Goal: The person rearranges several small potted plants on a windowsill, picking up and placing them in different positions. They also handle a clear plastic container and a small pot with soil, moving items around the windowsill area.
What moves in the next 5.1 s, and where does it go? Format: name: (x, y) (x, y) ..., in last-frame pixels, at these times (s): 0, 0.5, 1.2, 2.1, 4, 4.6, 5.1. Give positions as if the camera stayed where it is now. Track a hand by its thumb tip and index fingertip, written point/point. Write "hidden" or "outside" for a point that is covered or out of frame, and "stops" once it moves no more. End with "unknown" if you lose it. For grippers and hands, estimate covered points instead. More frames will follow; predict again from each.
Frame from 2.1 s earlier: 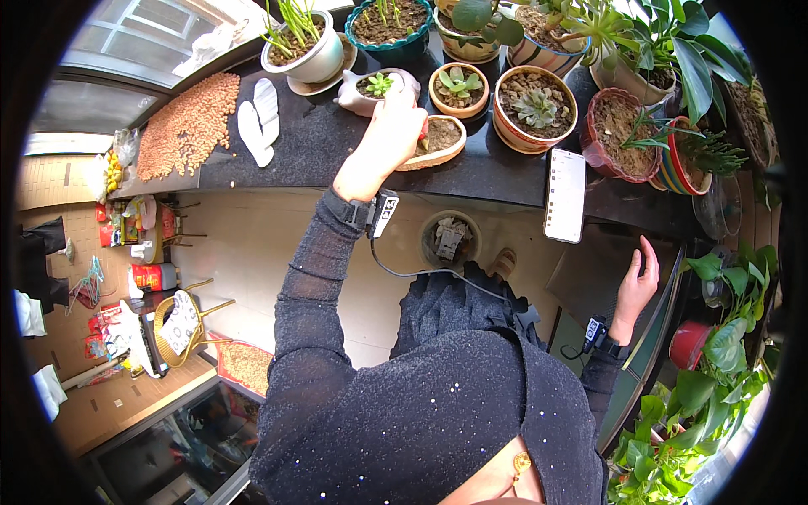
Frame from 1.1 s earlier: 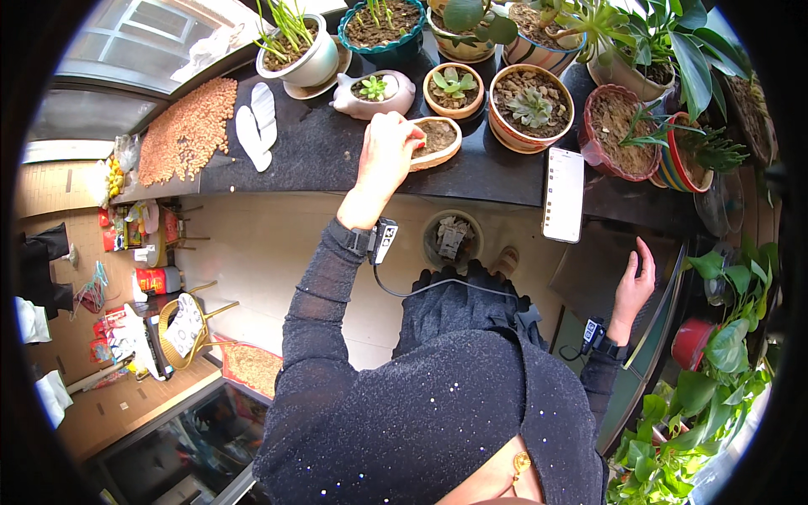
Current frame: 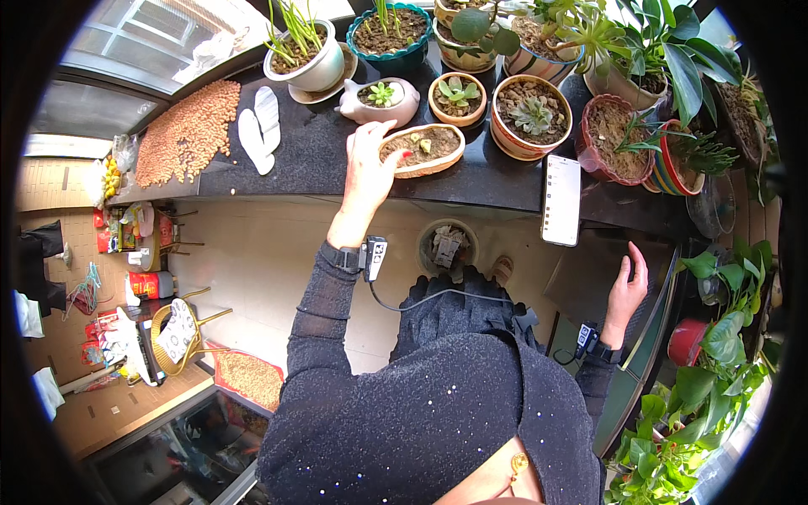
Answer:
oval tan planter with soil: (422, 150) (426, 148) (430, 151) (547, 291) (503, 227) (604, 309) hidden
small succulent cutting: (424, 146) (427, 144) (432, 148) (554, 303) (521, 236) (618, 325) hidden
left hand: (402, 155)/(396, 126) (420, 180)/(395, 128) (420, 177)/(401, 128) (512, 304)/(558, 249) (476, 255)/(475, 164) (505, 288)/(539, 169) (560, 218)/(590, 172)

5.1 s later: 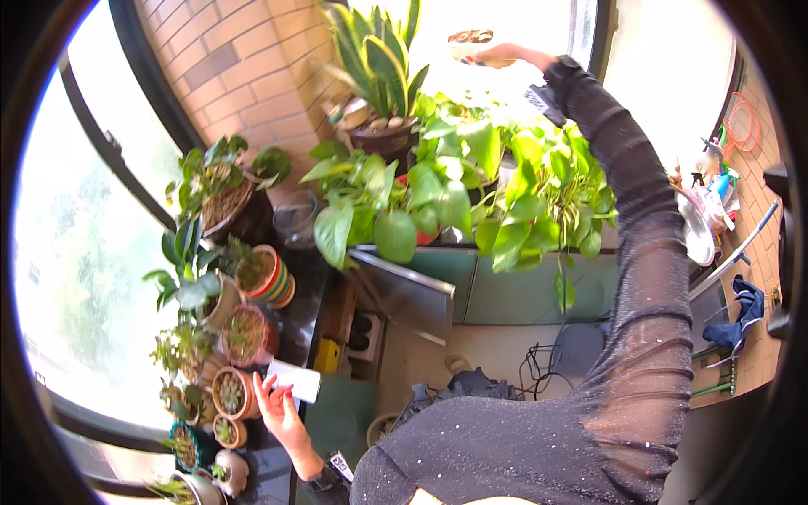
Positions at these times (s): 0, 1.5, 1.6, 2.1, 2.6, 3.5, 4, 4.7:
oval tan planter with soil: (477, 48) hidden hidden hidden (417, 97) hidden hidden hidden
left hand: (289, 394)/(255, 373) (318, 327)/(286, 308) (317, 326)/(286, 308) (320, 325)/(291, 307) (322, 323)/(296, 306) (316, 345)/(293, 325) (305, 420)/(279, 403) outside/(250, 504)
right hand: (466, 62)/(458, 63) (411, 112)/(409, 110) (411, 111)/(409, 109) (410, 108)/(407, 105) (413, 102)/(409, 98) (475, 46)/(464, 40) (475, 136)/(450, 104) (416, 376)/(403, 364)

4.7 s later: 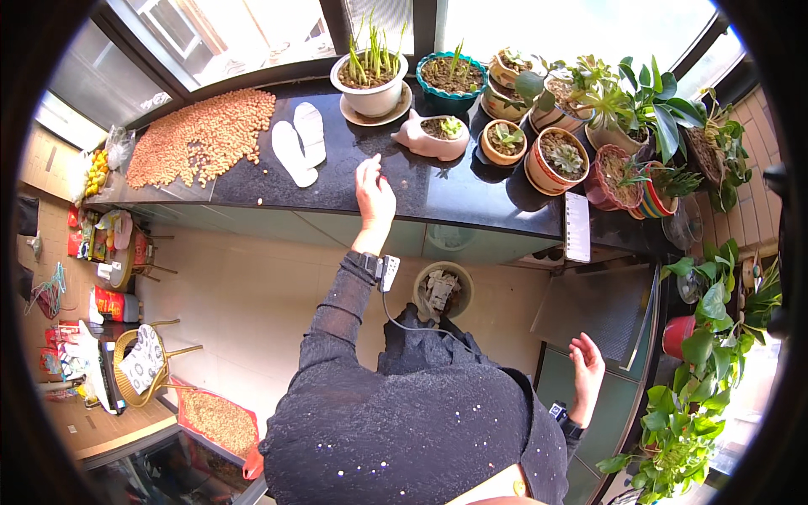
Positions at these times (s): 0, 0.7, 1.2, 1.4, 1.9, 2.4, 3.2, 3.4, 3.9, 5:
left hand: (379, 180)/(378, 155) (397, 167)/(376, 136) (387, 167)/(374, 134) (409, 166)/(399, 143) (479, 206)/(487, 175) (463, 179)/(457, 156) (463, 179)/(456, 160) (465, 178)/(459, 161) (468, 190)/(458, 160) (432, 162)/(421, 109)
right hand: (574, 349)/(582, 333) (568, 368)/(577, 353) (566, 376)/(574, 362) (566, 378)/(575, 364) (568, 392)/(577, 380) (573, 403)/(580, 393) (561, 369)/(564, 356) (563, 369)/(566, 356) (556, 275)/(571, 243) (513, 86)/(512, 62)

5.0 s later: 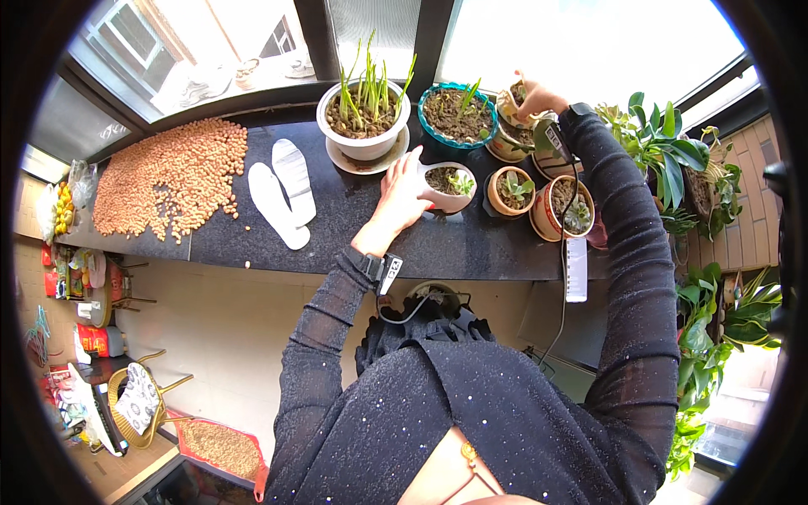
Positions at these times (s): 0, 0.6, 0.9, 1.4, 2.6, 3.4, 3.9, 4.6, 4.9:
pink animal-shaped succulent pot: (442, 186) (439, 187) (416, 197) (388, 202) (396, 190) stops
small tan pot with pale blue-green succulent: (515, 102) (532, 64) (514, 146) (453, 192) (461, 192) stops
left hand: (432, 206)/(418, 148) (426, 203)/(425, 167) (398, 212)/(400, 175) (373, 216)/(370, 176) (381, 209)/(362, 152) (355, 215)/(330, 190) (346, 225)/(333, 191) (355, 226)/(339, 191) (363, 230)/(348, 192)
right hand: (515, 115)/(512, 85) (553, 85)/(556, 36) (528, 171)/(512, 107) (459, 211)/(452, 161) (512, 269)/(534, 228) (539, 299)/(549, 277) (539, 295)/(543, 277) (527, 288)/(528, 269) (518, 293)/(520, 276)

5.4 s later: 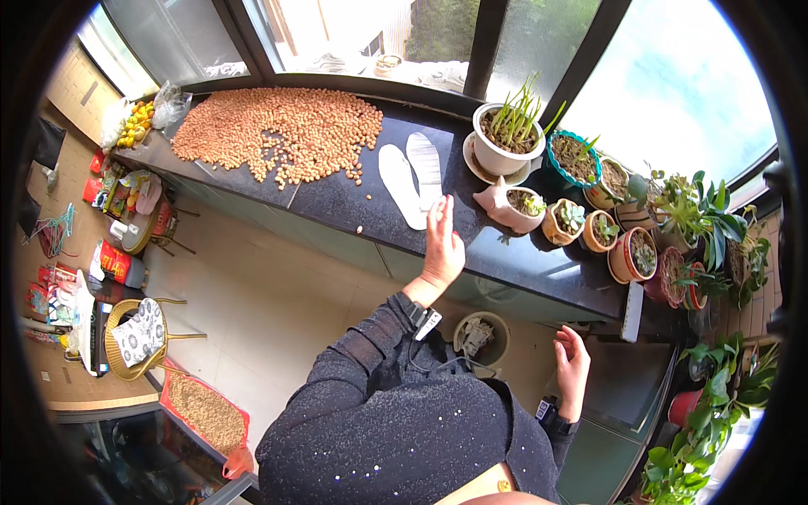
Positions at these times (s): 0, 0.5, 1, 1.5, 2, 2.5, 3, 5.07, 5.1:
small yellow pot with rosette succulent: (388, 66) (388, 66) (388, 66) (388, 66) (388, 66) (388, 66) (394, 72) (248, 115) (248, 116)
sliding window screen: (372, 40) (372, 40) (372, 40) (372, 20) (391, 26) (458, 36) (512, 50) (392, 7) (385, 10)
left hand: (451, 236)/(449, 196) (380, 200)/(350, 167) (316, 84)/(288, 78) (282, 55)/(267, 57) (294, 65)/(284, 64) (370, 68)/(364, 66) (394, 74)/(392, 72) (259, 136)/(233, 87) (258, 138)/(233, 87)
right hand: (557, 342)/(564, 326) (516, 396)/(528, 382) (529, 375)/(541, 362) (451, 241)/(468, 221) (457, 229)/(472, 210) (459, 237)/(474, 219) (455, 261)/(475, 250) (340, 58)/(371, 29) (333, 59)/(364, 30)

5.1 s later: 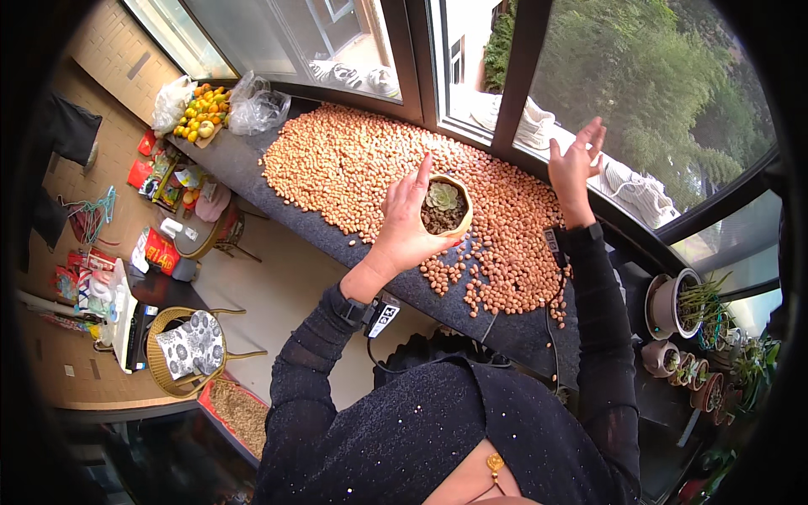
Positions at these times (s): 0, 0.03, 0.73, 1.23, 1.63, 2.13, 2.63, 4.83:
pink animal-shaped succulent pot: (659, 359) (659, 359) (659, 359) (659, 359) (659, 359) (659, 359) (658, 352) (631, 341)
small yellow pot with rosette succulent: (443, 207) (443, 208) (431, 208) (587, 292) (648, 412) (664, 402) stops
sliding window screen: (631, 107) (624, 107) (589, 112) (649, 98) stops
left hand: (452, 239)/(424, 152) (449, 240)/(423, 153) (437, 242)/(414, 152) (564, 317)/(617, 242) (629, 429)/(677, 388) (650, 419)/(685, 385) (640, 363)/(667, 328) (610, 337)/(648, 299)
right hand: (553, 140)/(602, 123) (544, 138)/(593, 119) (496, 123)/(523, 85) (622, 393)/(649, 380) outside (577, 504)/(592, 502) (616, 466)/(639, 464) (636, 389)/(659, 379)

